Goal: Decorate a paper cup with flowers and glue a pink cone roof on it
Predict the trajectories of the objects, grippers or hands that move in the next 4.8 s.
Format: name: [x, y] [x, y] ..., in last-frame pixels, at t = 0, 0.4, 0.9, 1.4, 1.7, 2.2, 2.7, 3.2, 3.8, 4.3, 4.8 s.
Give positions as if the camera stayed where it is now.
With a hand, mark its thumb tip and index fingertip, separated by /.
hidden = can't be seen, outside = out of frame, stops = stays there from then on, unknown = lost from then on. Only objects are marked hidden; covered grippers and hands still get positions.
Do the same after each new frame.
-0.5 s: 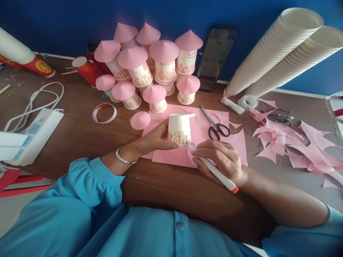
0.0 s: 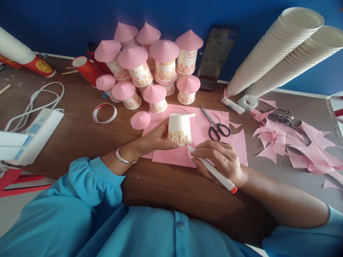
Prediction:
left hand: [180, 147]/[186, 121] [179, 147]/[185, 118] [182, 150]/[187, 116] [183, 151]/[188, 116] [182, 151]/[188, 118] [183, 151]/[189, 119] [184, 150]/[189, 118] [182, 151]/[188, 119] [180, 147]/[186, 114] [182, 155]/[189, 121] [182, 151]/[188, 122]

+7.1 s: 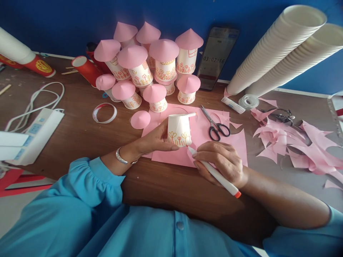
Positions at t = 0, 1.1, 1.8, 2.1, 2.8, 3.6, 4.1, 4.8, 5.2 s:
white marker with red end: [214, 172] [215, 170] [215, 168] [214, 163] [210, 170] [205, 171] [208, 173] [210, 173] [208, 170]
left hand: [181, 150]/[186, 119] [178, 150]/[187, 118] [177, 148]/[187, 118] [177, 147]/[184, 114] [176, 132]/[188, 120] [177, 134]/[188, 121] [178, 134]/[188, 122] [176, 131]/[187, 121] [175, 131]/[187, 120]
right hand: [196, 158]/[195, 160] [196, 155]/[196, 157] [197, 156]/[197, 155] [198, 158]/[197, 149] [192, 163]/[190, 157] [189, 160]/[188, 159] [191, 161]/[190, 162] [193, 160]/[192, 162] [191, 157]/[190, 158]

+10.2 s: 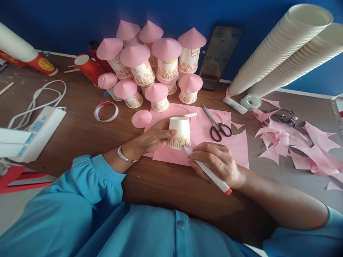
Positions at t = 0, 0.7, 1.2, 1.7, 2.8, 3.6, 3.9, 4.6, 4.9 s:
white paper cup with drawn flowers: [179, 133] [179, 134] [178, 133] [178, 133] [177, 132] [175, 130] [172, 129] [175, 133] [174, 133]
left hand: [180, 131]/[190, 119] [179, 131]/[188, 120] [177, 130]/[187, 118] [176, 130]/[188, 119] [173, 129]/[188, 117] [173, 122]/[184, 115] [170, 121]/[184, 114] [172, 125]/[184, 115] [172, 125]/[184, 115]

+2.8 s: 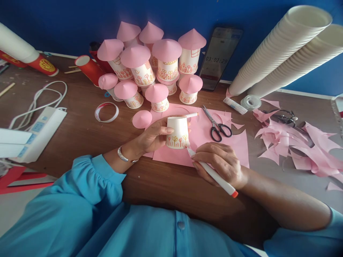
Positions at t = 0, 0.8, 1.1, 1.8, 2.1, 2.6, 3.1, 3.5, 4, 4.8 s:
left hand: [173, 129]/[188, 117] [173, 122]/[184, 115] [170, 121]/[184, 114] [172, 126]/[184, 116] [172, 125]/[184, 116] [173, 127]/[184, 116] [171, 120]/[183, 111] [176, 127]/[185, 112] [181, 131]/[190, 117] [181, 132]/[189, 117]
right hand: [195, 159]/[194, 161] [195, 162]/[194, 164] [191, 165]/[190, 166] [190, 162]/[188, 161] [190, 160]/[188, 159] [192, 160]/[190, 161] [193, 165]/[190, 162] [194, 159]/[195, 156] [192, 157]/[192, 156] [194, 156]/[193, 156]

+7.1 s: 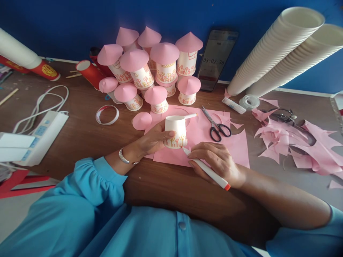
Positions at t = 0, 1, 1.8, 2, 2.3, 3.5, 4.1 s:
white paper cup with drawn flowers: [175, 132] [177, 132] [176, 132] [176, 132] [178, 132] [176, 130] [175, 124]
left hand: [177, 132]/[187, 119] [178, 132]/[187, 119] [177, 131]/[187, 119] [177, 130]/[187, 119] [177, 129]/[187, 121] [173, 128]/[186, 115] [168, 121]/[184, 117]

